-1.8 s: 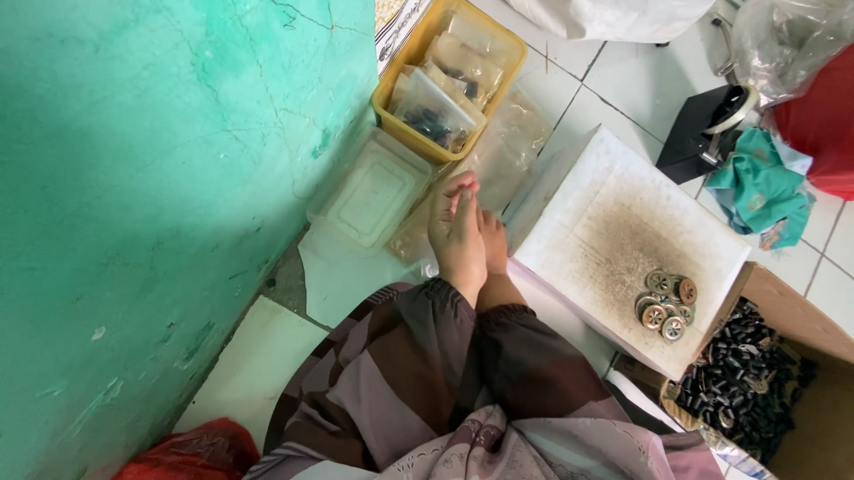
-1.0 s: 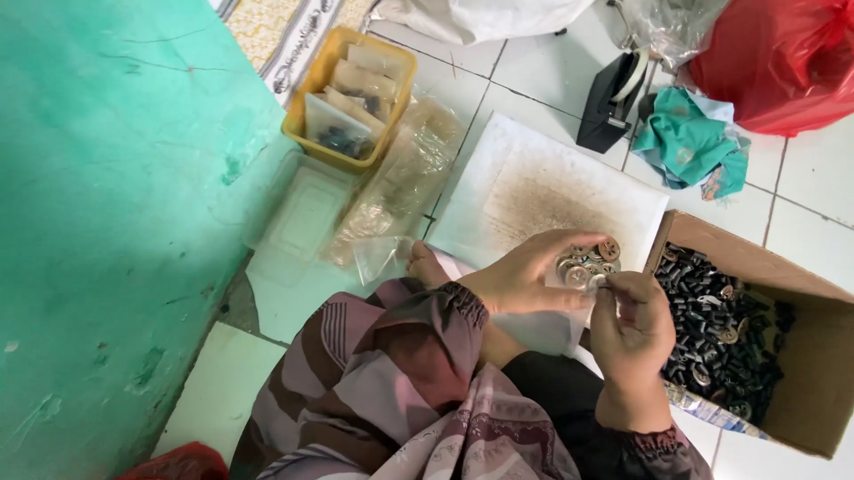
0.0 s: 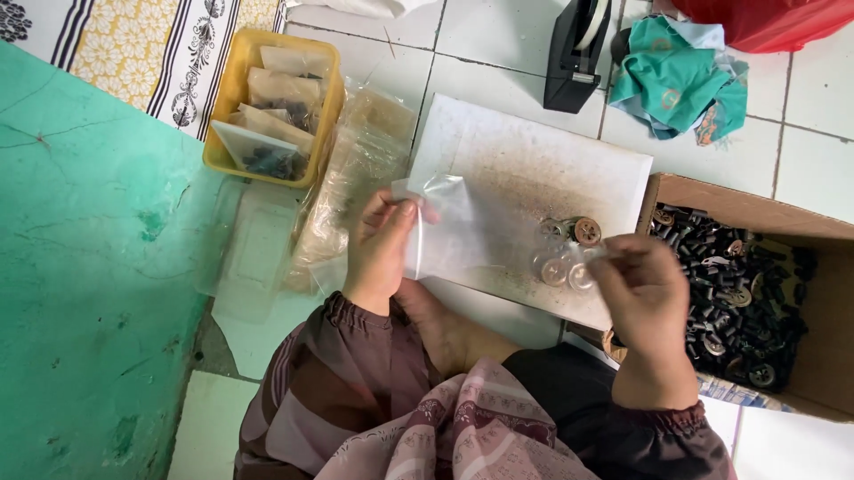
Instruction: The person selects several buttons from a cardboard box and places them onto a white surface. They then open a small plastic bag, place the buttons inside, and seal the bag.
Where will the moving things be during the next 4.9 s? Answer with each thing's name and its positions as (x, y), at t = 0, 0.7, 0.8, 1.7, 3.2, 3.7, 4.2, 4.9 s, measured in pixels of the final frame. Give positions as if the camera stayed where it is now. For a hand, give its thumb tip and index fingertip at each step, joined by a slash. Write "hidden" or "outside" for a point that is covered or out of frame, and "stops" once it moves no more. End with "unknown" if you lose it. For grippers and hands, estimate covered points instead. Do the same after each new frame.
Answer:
small clear plastic bag: (480, 233) (488, 262) (499, 259) (473, 253) (438, 221) (531, 260) (598, 269) (504, 313)
left hand: (411, 200)/(416, 202) (503, 282)/(511, 285) (496, 280)/(506, 268) (448, 243)/(451, 249) (383, 200)/(383, 203) (478, 296)/(479, 300) (480, 322)/(484, 335) (521, 298)/(510, 257)
right hand: (592, 263)/(612, 243) (509, 299)/(521, 283) (517, 288)/(530, 282) (509, 294)/(521, 286) (516, 283)/(519, 272) (548, 333)/(504, 255) (643, 256)/(592, 227) (546, 281)/(527, 264)

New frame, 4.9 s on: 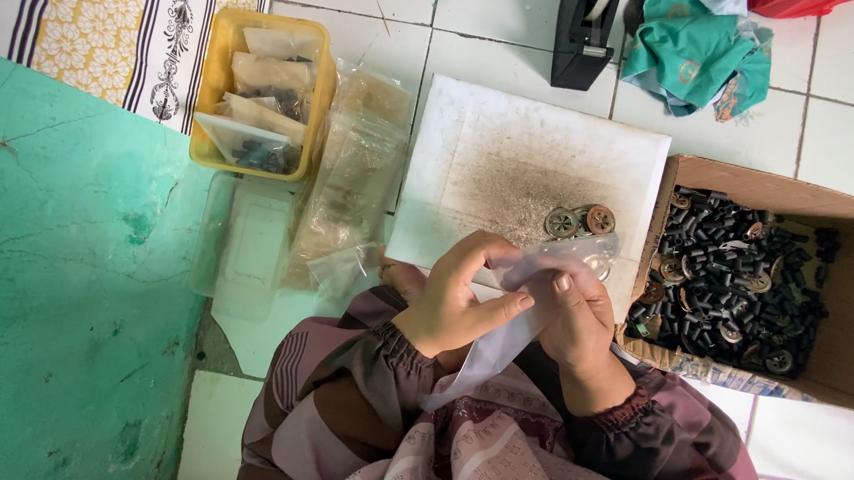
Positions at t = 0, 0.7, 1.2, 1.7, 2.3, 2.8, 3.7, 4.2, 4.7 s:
small clear plastic bag: (514, 313) (499, 310) (511, 314) (532, 258) (528, 269) (522, 271) (522, 270) (520, 271) (506, 274)
left hand: (532, 298)/(519, 254) (516, 266)/(512, 264) (513, 268)/(499, 266) (507, 260)/(496, 261) (512, 266)/(500, 267) (517, 274)/(504, 278) (516, 274)/(501, 278) (516, 274)/(501, 278) (518, 271)/(511, 265)
right hand: (558, 278)/(538, 259) (533, 274)/(535, 254) (532, 266)/(540, 257) (547, 252)/(582, 219) (541, 273)/(542, 254) (547, 262)/(542, 263) (524, 273)/(528, 261) (532, 271)/(530, 266) (515, 274)/(517, 272)

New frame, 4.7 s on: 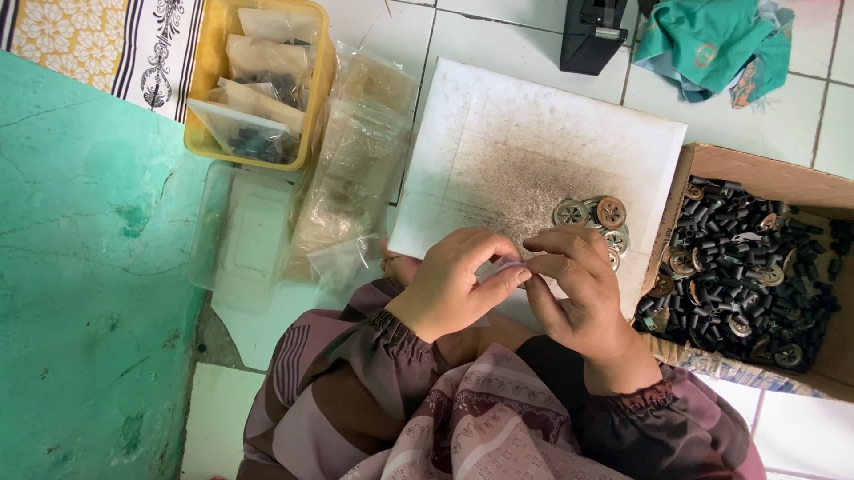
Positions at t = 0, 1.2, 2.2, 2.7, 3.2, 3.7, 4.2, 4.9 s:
left hand: (526, 266)/(519, 259) (520, 260)/(519, 251) (518, 259)/(517, 249) (515, 254)/(518, 249) (494, 235)/(506, 238) (482, 248)/(500, 255) (500, 251)/(498, 240) (483, 246)/(505, 235)
right hand: (524, 268)/(525, 267) (513, 262)/(514, 262) (509, 261)/(513, 263) (508, 262)/(509, 265) (509, 262)/(511, 261) (508, 266)/(511, 267) (494, 282)/(504, 286) (495, 276)/(507, 281)

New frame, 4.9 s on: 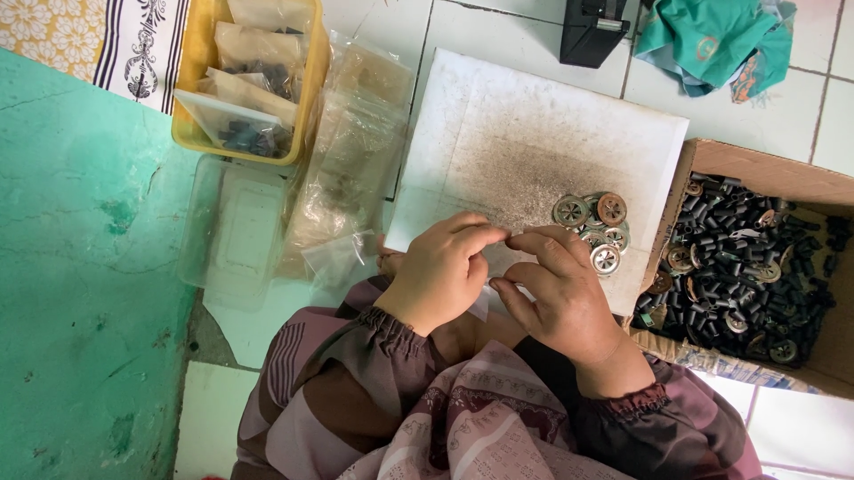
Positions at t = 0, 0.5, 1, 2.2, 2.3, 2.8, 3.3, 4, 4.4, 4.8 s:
small clear plastic bag: (499, 269) (509, 261) (501, 251) (531, 267) (537, 291) (539, 296) (534, 299) (537, 301) (535, 293) (529, 284)
copper-brown round button: (611, 208) (611, 208) (611, 208) (611, 208) (611, 208) (611, 208) (611, 208) (605, 207) (601, 206) (593, 209)
bronze round button: hidden hidden (573, 254) (602, 256) (547, 270) hidden hidden hidden hidden hidden
left hand: (482, 243)/(504, 232) (486, 236)/(503, 222) (453, 236)/(488, 215) (488, 257)/(525, 245) (497, 265)/(540, 255) (502, 276)/(545, 268) (484, 269)/(529, 259) (492, 278)/(524, 289) (487, 270)/(514, 286) (482, 266)/(525, 261)
right hand: (494, 274)/(506, 279) (489, 284)/(537, 229) (614, 231)/(622, 208) (596, 261)/(615, 270) (561, 281)/(572, 278) (607, 247)/(622, 239) (580, 240)/(598, 209) (582, 224)/(589, 204) (612, 215)/(605, 198) (617, 217)/(608, 200)

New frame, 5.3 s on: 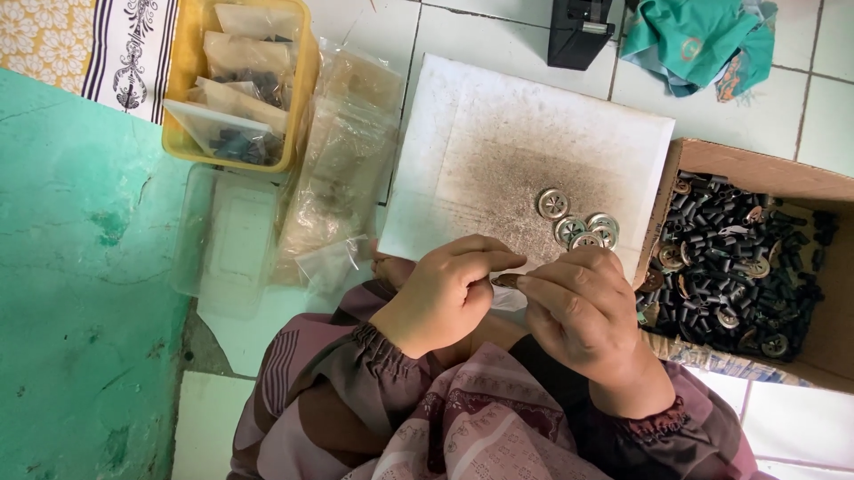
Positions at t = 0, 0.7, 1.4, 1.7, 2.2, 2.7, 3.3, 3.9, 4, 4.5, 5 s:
small clear plastic bag: (510, 293) (523, 305) (529, 316) (571, 393) (568, 279) (578, 289) (549, 462) outside (566, 466) outside outside
shiny silver round button: (588, 245) (588, 245) (588, 245) (588, 245) (588, 245) (588, 245) (588, 245) (588, 245) (588, 245) (588, 245) (576, 263)
dark metallic round button: (570, 231) (570, 231) (570, 231) (570, 231) (608, 222) (591, 300) hidden hidden hidden hidden hidden
greenish metallic round button: (602, 227) (602, 227) (602, 227) (602, 227) (602, 227) (602, 227) (613, 243) (628, 263) (663, 369) hidden hidden
left hand: (477, 267)/(523, 258) (479, 280)/(532, 274) (480, 294)/(524, 298) (510, 361)/(552, 373) (519, 281)/(560, 259) (548, 312)/(595, 292) (492, 463)/(512, 448) outside/(557, 463) (524, 453)/(556, 425) outside outside
right hand: (544, 275)/(519, 284) (568, 304)/(565, 294) (583, 253)/(589, 225) (577, 250)/(582, 216) (608, 233)/(625, 231) (599, 356)/(626, 300) (573, 233)/(598, 208) (634, 279)/(655, 260) (683, 389)/(721, 377) (761, 349)/(782, 353) (578, 279)/(572, 246)

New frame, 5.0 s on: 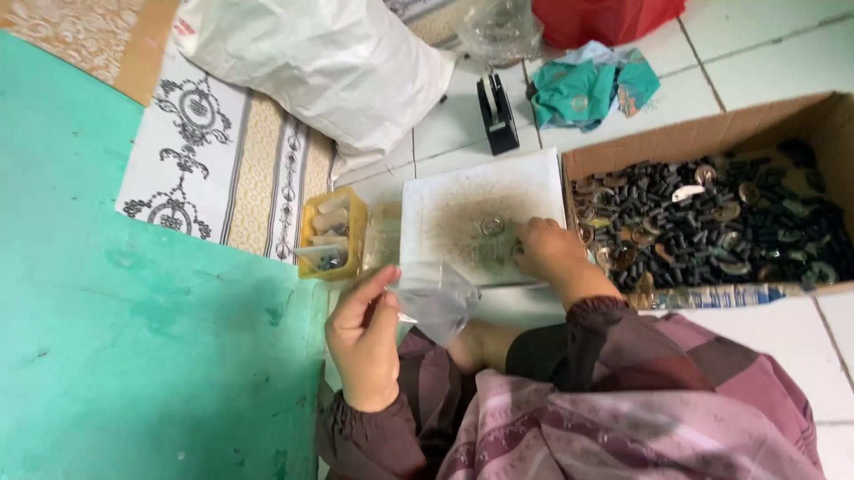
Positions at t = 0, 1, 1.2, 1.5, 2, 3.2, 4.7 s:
small clear plastic bag: (435, 301) (450, 333) (446, 350) (456, 359) (447, 384) (458, 425) (479, 318)
grey-green round button: (491, 227) (514, 228) (509, 249) (436, 345) hidden hidden hidden
left hand: (391, 296)/(391, 272) (416, 326)/(421, 298) (419, 333)/(426, 303) (438, 347)/(448, 326) (421, 373)/(434, 352) (470, 400)/(466, 336) (445, 309)/(445, 315)
right hand: (520, 256)/(517, 239) (505, 236)/(507, 219) (510, 248)/(510, 230) (448, 344)/(432, 343) (469, 370)/(470, 376) (439, 475)/(453, 475) (494, 335)/(493, 322)

